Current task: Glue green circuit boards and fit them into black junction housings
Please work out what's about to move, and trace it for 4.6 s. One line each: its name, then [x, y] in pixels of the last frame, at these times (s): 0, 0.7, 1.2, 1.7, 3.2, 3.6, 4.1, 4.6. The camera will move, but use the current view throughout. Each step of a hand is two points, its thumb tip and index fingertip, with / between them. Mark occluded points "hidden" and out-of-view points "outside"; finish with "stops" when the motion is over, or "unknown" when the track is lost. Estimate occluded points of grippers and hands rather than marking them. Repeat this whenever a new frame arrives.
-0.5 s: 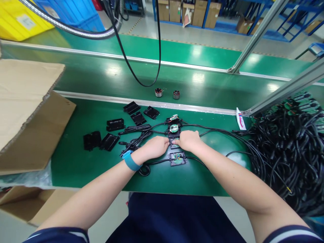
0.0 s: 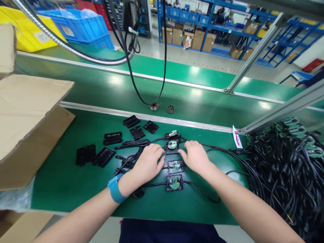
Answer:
black housing with green circuit board and cables: [172, 146] [172, 148] [174, 149] [174, 149] [173, 150] [173, 153] stops
left hand: [164, 156]/[165, 156] [164, 144]/[165, 142] [170, 145]/[167, 147] [172, 147]/[167, 149] [172, 150]/[168, 147] [172, 150]/[169, 147] [172, 158]/[170, 151] [172, 153]/[169, 151]
right hand: [179, 151]/[184, 149] [184, 151]/[181, 152] [184, 154]/[182, 155] [184, 153]/[183, 155] [183, 155]/[182, 156] [180, 158]/[178, 159] [181, 155]/[179, 156] [181, 159]/[179, 160]

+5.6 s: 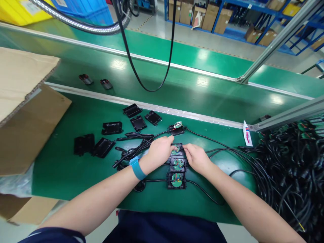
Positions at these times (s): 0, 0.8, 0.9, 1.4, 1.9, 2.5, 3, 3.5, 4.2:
left hand: [175, 148]/[171, 146] [175, 148]/[171, 146] [175, 147]/[171, 146] [175, 148]/[171, 146] [174, 149]/[172, 146] [167, 151]/[168, 152] [169, 150]/[165, 158] stops
right hand: [185, 149]/[181, 149] [185, 151]/[184, 154] [185, 152]/[185, 154] [179, 149]/[186, 151] [176, 152]/[181, 143] [174, 154]/[180, 145] [174, 153]/[181, 145] [175, 154]/[180, 145] [170, 151]/[181, 144]

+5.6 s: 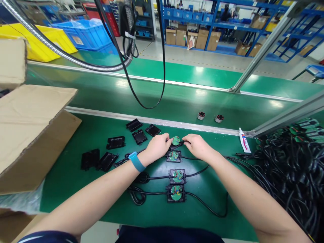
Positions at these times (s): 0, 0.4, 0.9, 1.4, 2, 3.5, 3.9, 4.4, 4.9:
left hand: [173, 139]/[169, 144] [172, 141]/[169, 145] [175, 143]/[171, 140] [175, 144]/[172, 140] [175, 144]/[173, 140] [169, 145]/[169, 150] stops
right hand: [185, 143]/[181, 142] [184, 144]/[181, 144] [185, 143]/[184, 145] [185, 141]/[184, 144] [186, 143]/[186, 145] [180, 149]/[173, 142] [180, 149]/[173, 144] stops

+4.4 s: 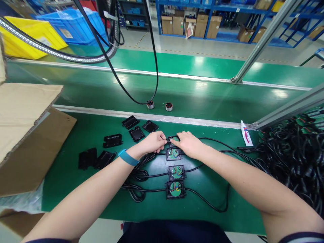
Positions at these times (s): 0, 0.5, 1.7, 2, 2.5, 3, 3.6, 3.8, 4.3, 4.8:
black housing with green circuit board and cables: [175, 189] [175, 189] [175, 189] [175, 189] [175, 189] [175, 189] [179, 192] [180, 178] [192, 109] [170, 98]
black housing with green circuit board and cables: [176, 172] [176, 172] [176, 172] [177, 172] [177, 175] [179, 173] [180, 185] [181, 173] [193, 108] [170, 97]
black housing with green circuit board and cables: [174, 154] [174, 154] [174, 155] [178, 166] [178, 168] [180, 169] [180, 182] [182, 172] [193, 106] [170, 96]
black housing with green circuit board and cables: [173, 141] [174, 141] [180, 143] [183, 154] [182, 157] [183, 160] [182, 176] [183, 167] [194, 105] [170, 96]
left hand: [166, 142]/[166, 144] [165, 143]/[166, 145] [134, 199]/[134, 162] [132, 198]/[140, 157] [133, 192]/[140, 169] [130, 190]/[138, 170] [128, 192]/[140, 170] [123, 188]/[135, 166] [162, 113]/[164, 103] [144, 96]/[146, 87]
right hand: [177, 144]/[171, 140] [176, 144]/[170, 141] [180, 164]/[172, 147] [185, 178]/[174, 161] [182, 188]/[173, 162] [183, 185]/[173, 167] [185, 207]/[173, 182] [185, 193]/[174, 172] [198, 114]/[193, 99] [170, 101]/[171, 84]

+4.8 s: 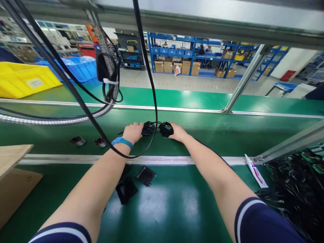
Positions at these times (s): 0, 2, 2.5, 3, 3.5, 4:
black housing with green circuit board and cables: [166, 131] [130, 130] stops
black housing with green circuit board and cables: [166, 130] [130, 129] stops
black housing with green circuit board and cables: [166, 128] [130, 127] stops
black housing with green circuit board and cables: [166, 127] [130, 125] stops
empty black plastic housing: [127, 190] [127, 190] [127, 190] [127, 190] [129, 195] [179, 206]
empty black plastic housing: [146, 176] [146, 176] [146, 176] [146, 176] [143, 181] [182, 188]

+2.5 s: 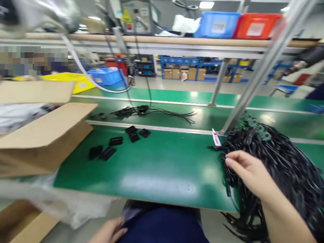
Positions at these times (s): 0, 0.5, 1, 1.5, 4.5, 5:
empty black plastic housing: [96, 152] [94, 153] [110, 172] [158, 163] hidden [161, 162]
empty black plastic housing: [108, 153] [107, 154] [113, 163] [162, 157] hidden hidden
empty black plastic housing: [134, 137] [134, 137] [133, 141] [159, 149] hidden hidden
empty black plastic housing: [145, 133] [145, 133] [141, 136] [163, 141] hidden hidden
left hand: [129, 230]/[124, 236] [115, 155]/[102, 147] [115, 179]/[115, 163] [157, 176]/[164, 160] unknown
right hand: [225, 158]/[225, 157] [157, 163]/[157, 152] [137, 137]/[138, 138] [164, 145]/[160, 144] outside outside

